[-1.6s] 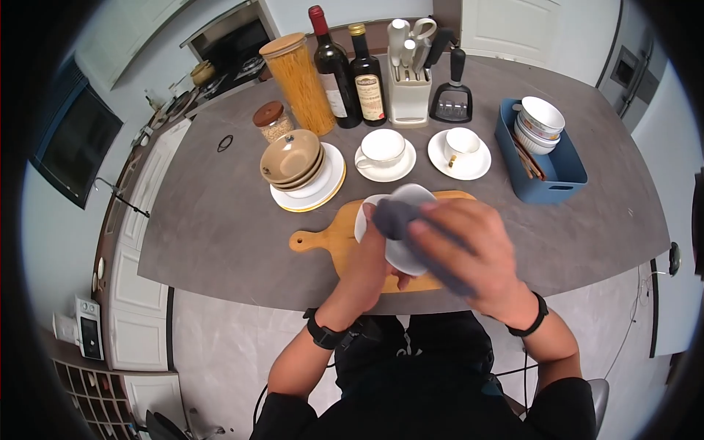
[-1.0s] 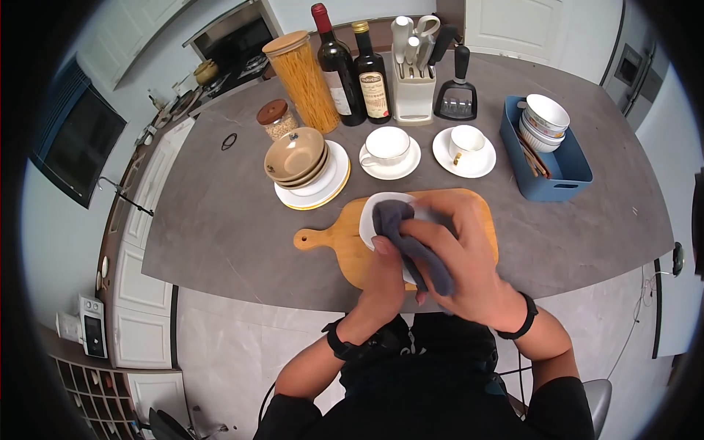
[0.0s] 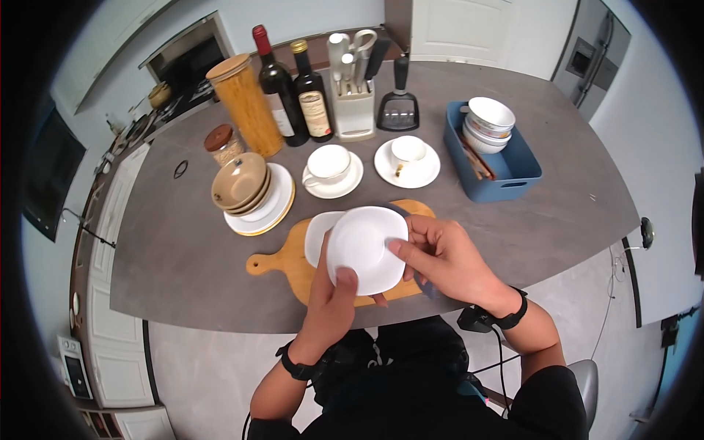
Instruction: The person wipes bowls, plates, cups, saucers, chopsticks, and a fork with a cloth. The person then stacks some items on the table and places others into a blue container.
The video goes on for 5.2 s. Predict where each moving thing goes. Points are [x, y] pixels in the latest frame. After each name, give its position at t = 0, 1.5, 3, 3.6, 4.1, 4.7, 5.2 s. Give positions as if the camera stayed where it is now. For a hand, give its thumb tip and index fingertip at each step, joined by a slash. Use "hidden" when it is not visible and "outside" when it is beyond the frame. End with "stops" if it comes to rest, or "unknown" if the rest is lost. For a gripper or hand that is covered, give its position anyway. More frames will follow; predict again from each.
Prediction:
dark grey cloth: [424, 280] [424, 280] [422, 212] [427, 193] [432, 206] [425, 263] [403, 273]
small white square bowl: [367, 250] [501, 168] stops
small white square bowl: [321, 236] [321, 236] [304, 238] [316, 224] [333, 241] stops
left hand: [338, 257]/[356, 225] [350, 272]/[344, 243] [267, 242]/[286, 230] [314, 253]/[315, 236] [349, 273]/[350, 236] [409, 245]/[420, 232] [376, 280]/[411, 241]
right hand: [393, 247]/[391, 249] [515, 162]/[511, 158] [462, 160]/[441, 166] [454, 154]/[448, 150] [429, 164]/[433, 159] [458, 257]/[475, 232] [419, 280]/[419, 249]

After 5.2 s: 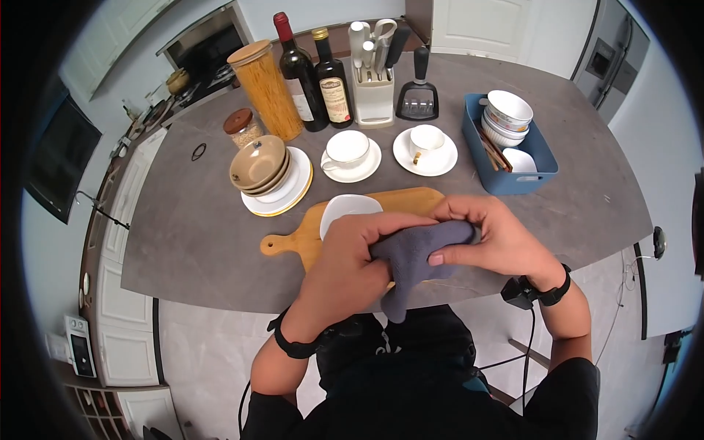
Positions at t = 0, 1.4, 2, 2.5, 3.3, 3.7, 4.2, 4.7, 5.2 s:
dark grey cloth: [416, 253] [477, 229] [416, 213] [423, 259] [377, 252] [433, 265] [425, 242] stops
small white square bowl: [350, 213] [351, 220] [385, 247] [389, 205] [360, 232] [345, 245] [352, 246] [507, 146] [524, 159]
left hand: [389, 261]/[426, 224] [352, 246]/[354, 235] [383, 277]/[377, 259] [396, 268]/[400, 234] [329, 248]/[369, 220] [300, 243]/[345, 212] [293, 243]/[342, 219] [349, 264]/[357, 206] [359, 262]/[348, 216]
right hand: [432, 263]/[433, 233] [511, 238]/[482, 215] [408, 214]/[394, 191] [419, 238]/[394, 225] [388, 288]/[375, 235] [458, 239]/[435, 226] [423, 239]/[420, 217] [532, 149]/[529, 164] [544, 159]/[548, 164]

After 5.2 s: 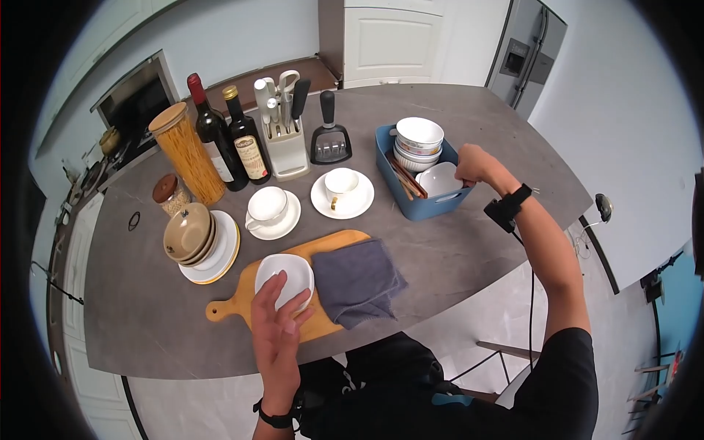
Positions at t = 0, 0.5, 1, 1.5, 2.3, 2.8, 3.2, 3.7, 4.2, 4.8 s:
dark grey cloth: [356, 282] [356, 282] [356, 282] [356, 282] [356, 282] [363, 291] [392, 270] [308, 277] [330, 319] [347, 339]
small white square bowl: [439, 180] [435, 183] [434, 188] [425, 182] [426, 187] stops
small white square bowl: [285, 279] [285, 279] [285, 279] [285, 279] [285, 279] [285, 279] [274, 282] [278, 277] [284, 271] [285, 314]
left hand: [291, 319]/[274, 277] [294, 318]/[272, 279] [301, 321]/[275, 280] [279, 322]/[250, 285] [287, 318]/[283, 299] [285, 321]/[286, 303] [278, 310]/[281, 299] [316, 329]/[304, 306] [312, 311]/[303, 287] [272, 323]/[278, 286]
right hand: [460, 175]/[465, 178] [453, 178]/[453, 172] [414, 181]/[433, 181] [417, 187]/[436, 187] [442, 164]/[452, 161] [367, 345]/[342, 297] [392, 262]/[378, 268] [295, 304]/[281, 275] [325, 290]/[301, 293] [308, 323]/[302, 311]

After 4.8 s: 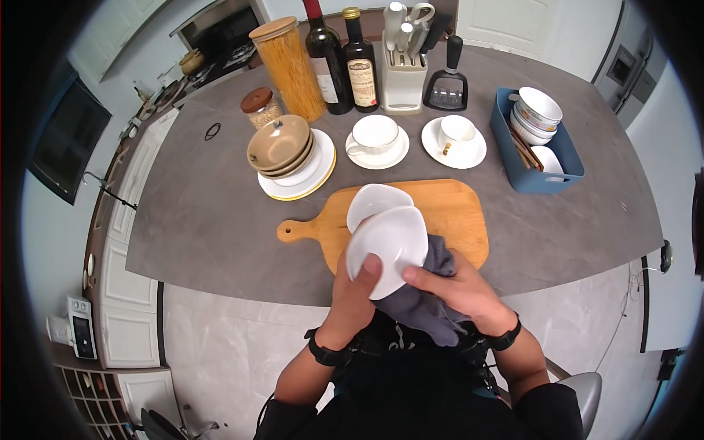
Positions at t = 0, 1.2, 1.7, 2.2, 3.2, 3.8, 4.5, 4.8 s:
dark grey cloth: [427, 295] [452, 226] [452, 226] [452, 226] [452, 226] [453, 224] [414, 230] [435, 238]
small white square bowl: [387, 250] [377, 240] [537, 158] [545, 157] stops
small white square bowl: [377, 201] [377, 201] [377, 201] [377, 201] [377, 201] [377, 201] [405, 258] [393, 216]
left hand: [373, 256]/[378, 218] [315, 233]/[362, 213] [400, 257]/[389, 220] [396, 261]/[395, 234] [382, 247]/[383, 221] [368, 247]/[377, 236] [403, 277]/[400, 243] [388, 260]/[386, 252]
right hand: [407, 266]/[398, 251] [446, 242]/[449, 210] [565, 158]/[563, 168] [563, 153]/[567, 153] [554, 159]/[558, 156] [447, 285]/[441, 228] [410, 253]/[404, 205] [437, 208]/[414, 207]

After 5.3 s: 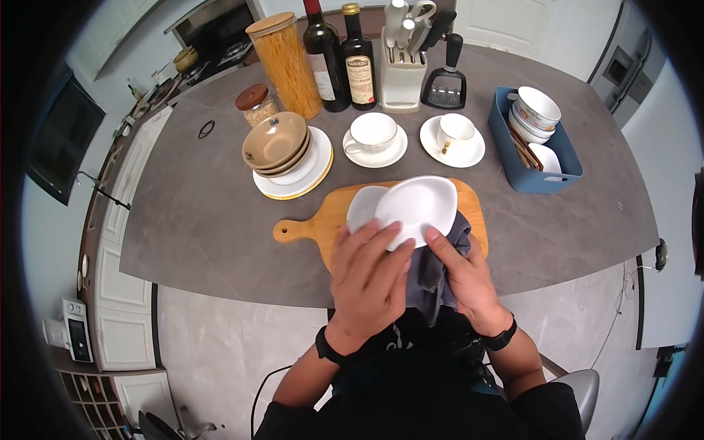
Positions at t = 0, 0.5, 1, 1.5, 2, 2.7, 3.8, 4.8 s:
dark grey cloth: [435, 269] [468, 232] [418, 281] [450, 218] [441, 220] [441, 220] [458, 238] [419, 260]
small white square bowl: [416, 210] [365, 245] [373, 248] [358, 250] [478, 220] [547, 158] stops
small white square bowl: [365, 207] [365, 207] [365, 207] [365, 207] [365, 207] [365, 207] [358, 207] [405, 205]
left hand: [401, 263]/[405, 234] [322, 260]/[351, 223] [341, 277]/[362, 234] [305, 255]/[355, 228] [390, 271]/[399, 224] [370, 257]/[371, 234] [352, 238]/[354, 228] [400, 261]/[401, 235]
right hand: [434, 226]/[420, 217] [467, 247]/[465, 225] [421, 292]/[415, 276] [448, 242]/[454, 210] [502, 208]/[497, 219] [563, 157]/[566, 155] [471, 264]/[458, 241] [432, 227]/[401, 227]

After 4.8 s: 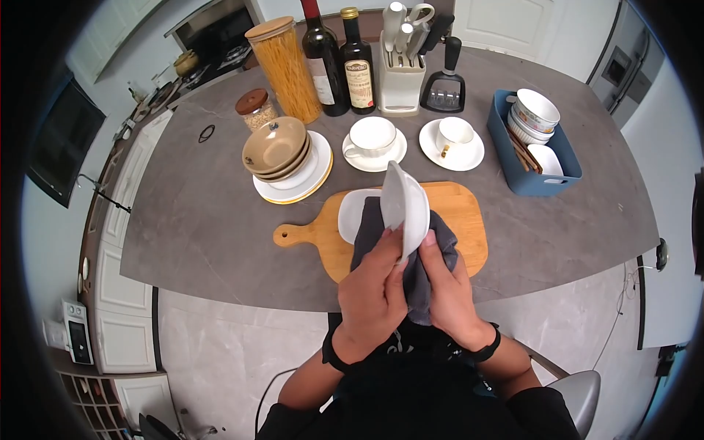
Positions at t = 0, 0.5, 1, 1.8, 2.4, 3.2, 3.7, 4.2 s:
dark grey cloth: [418, 264] [429, 284] [458, 235] [508, 187] [448, 227] [448, 227] [448, 227] [445, 261]
small white square bowl: [404, 210] [421, 233] [374, 255] [341, 252] [439, 249] [545, 160] stops
left hand: [400, 265]/[401, 239] [412, 273]/[383, 235] [309, 258]/[363, 222] [280, 246]/[342, 225] [367, 269]/[402, 231] [354, 243]/[349, 219] [368, 255]/[376, 238] [348, 241]/[349, 230]
right hand: [431, 231]/[401, 231] [430, 241]/[413, 233] [439, 253]/[441, 216] [501, 196]/[504, 177] [468, 233]/[462, 239] [558, 157]/[564, 152] [494, 202]/[512, 172] [459, 287]/[441, 252]

